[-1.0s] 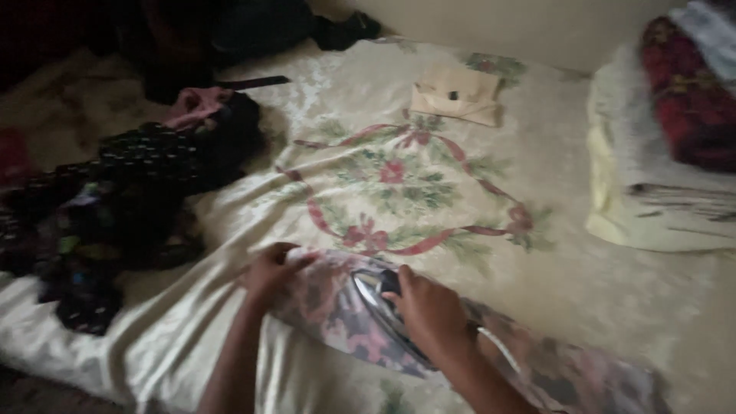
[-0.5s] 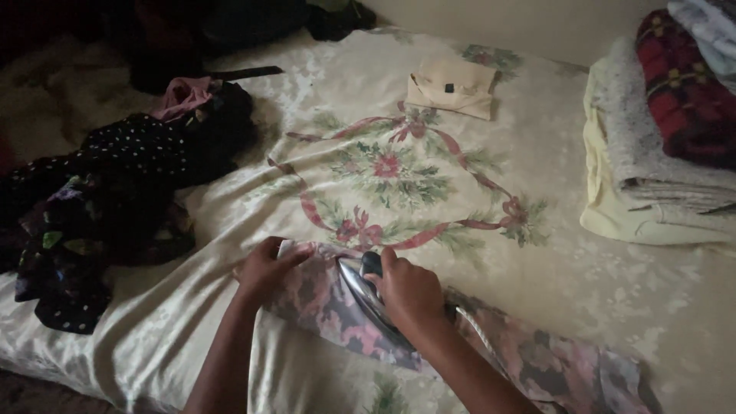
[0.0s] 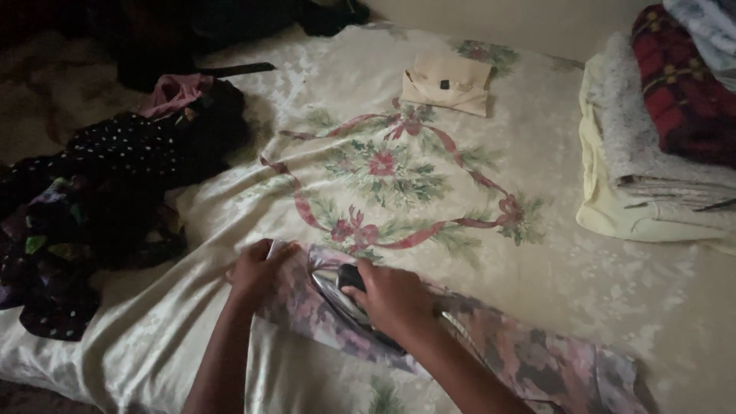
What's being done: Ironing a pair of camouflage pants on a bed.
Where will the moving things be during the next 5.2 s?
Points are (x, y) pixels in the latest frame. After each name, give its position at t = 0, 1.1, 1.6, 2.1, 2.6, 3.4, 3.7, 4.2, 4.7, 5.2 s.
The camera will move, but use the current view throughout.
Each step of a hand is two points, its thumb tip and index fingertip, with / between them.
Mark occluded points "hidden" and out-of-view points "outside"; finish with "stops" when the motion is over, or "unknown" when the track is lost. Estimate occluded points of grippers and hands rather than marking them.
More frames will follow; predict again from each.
black and silver clothes iron: (362, 304) (417, 321) (434, 332) (376, 311) (385, 320) (500, 347) (466, 330) (481, 334) (506, 324) (522, 332)
left hand: (292, 249)/(289, 255) (285, 243)/(279, 254) (293, 282)/(281, 283) (284, 277)/(279, 285) (276, 270)/(261, 262) (257, 251)/(259, 253) (252, 261)/(241, 265) (277, 265)/(265, 254) (389, 293)/(377, 253) (391, 293)/(375, 249)
right hand: (345, 290)/(365, 272) (399, 295)/(422, 277) (418, 314)/(436, 289) (356, 294)/(379, 278) (367, 310)/(387, 291) (485, 326)/(506, 307) (448, 316)/(468, 299) (465, 327)/(477, 304) (487, 302)/(514, 298) (504, 317)/(530, 306)

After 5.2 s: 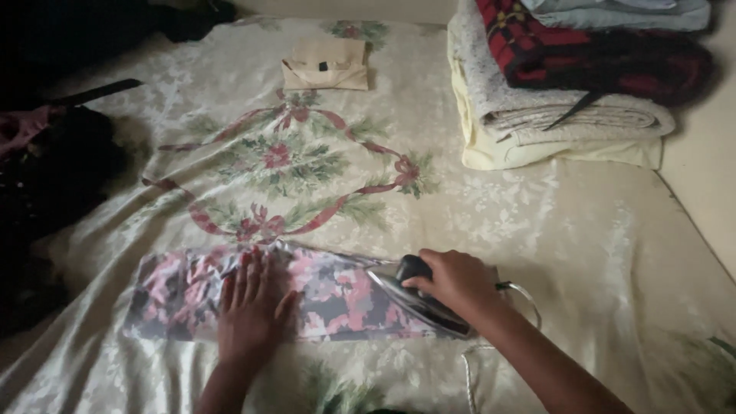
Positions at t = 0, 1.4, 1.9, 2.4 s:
black and silver clothes iron: (423, 294) (372, 311) (378, 299) (382, 296)
left hand: (293, 292)/(266, 252) (313, 323)/(311, 283) (314, 323)/(314, 283) (320, 325)/(315, 282)
right hand: (404, 286)/(428, 268) (386, 267)/(369, 285) (384, 258)/(379, 275) (389, 256)/(383, 272)

